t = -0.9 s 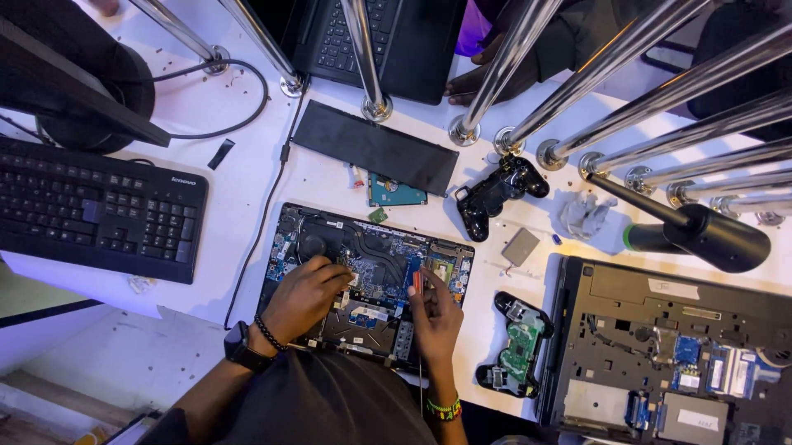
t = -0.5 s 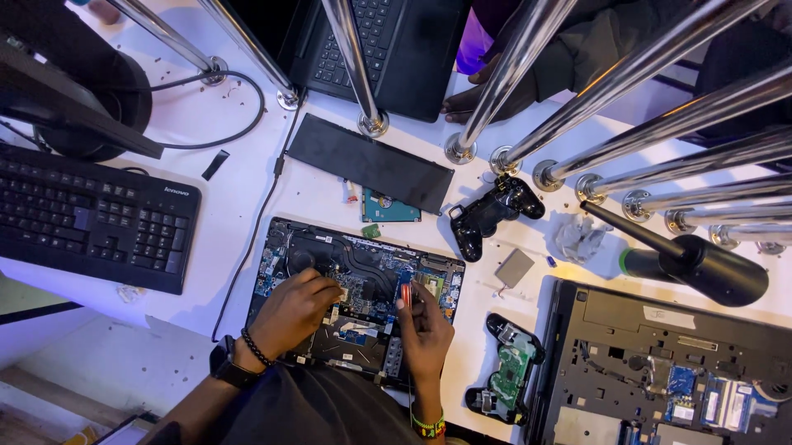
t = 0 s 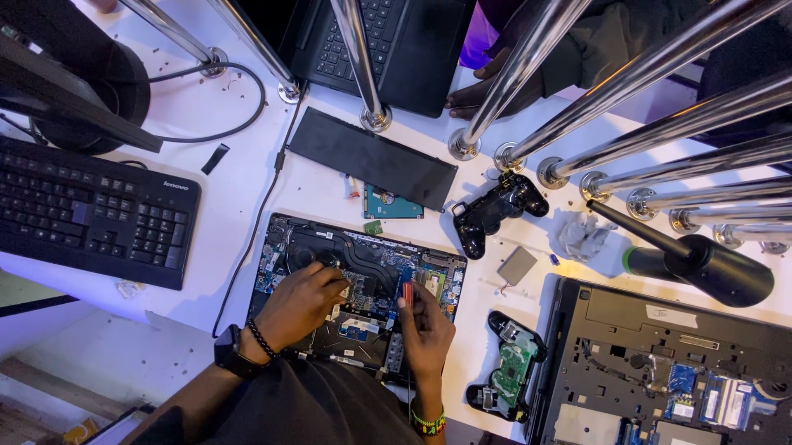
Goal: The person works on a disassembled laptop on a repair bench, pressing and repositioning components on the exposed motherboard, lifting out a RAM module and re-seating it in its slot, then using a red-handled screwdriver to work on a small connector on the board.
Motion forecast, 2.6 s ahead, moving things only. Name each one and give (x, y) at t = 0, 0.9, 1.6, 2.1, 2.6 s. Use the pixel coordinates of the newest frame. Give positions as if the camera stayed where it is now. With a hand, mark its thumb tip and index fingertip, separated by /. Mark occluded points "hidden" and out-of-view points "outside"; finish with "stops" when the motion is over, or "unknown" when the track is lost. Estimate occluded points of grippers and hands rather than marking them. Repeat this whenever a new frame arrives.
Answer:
left hand: (340, 300)/(349, 282) (350, 302)/(347, 287) (342, 310)/(340, 301) (285, 301)/(288, 290) (265, 310)/(281, 300)

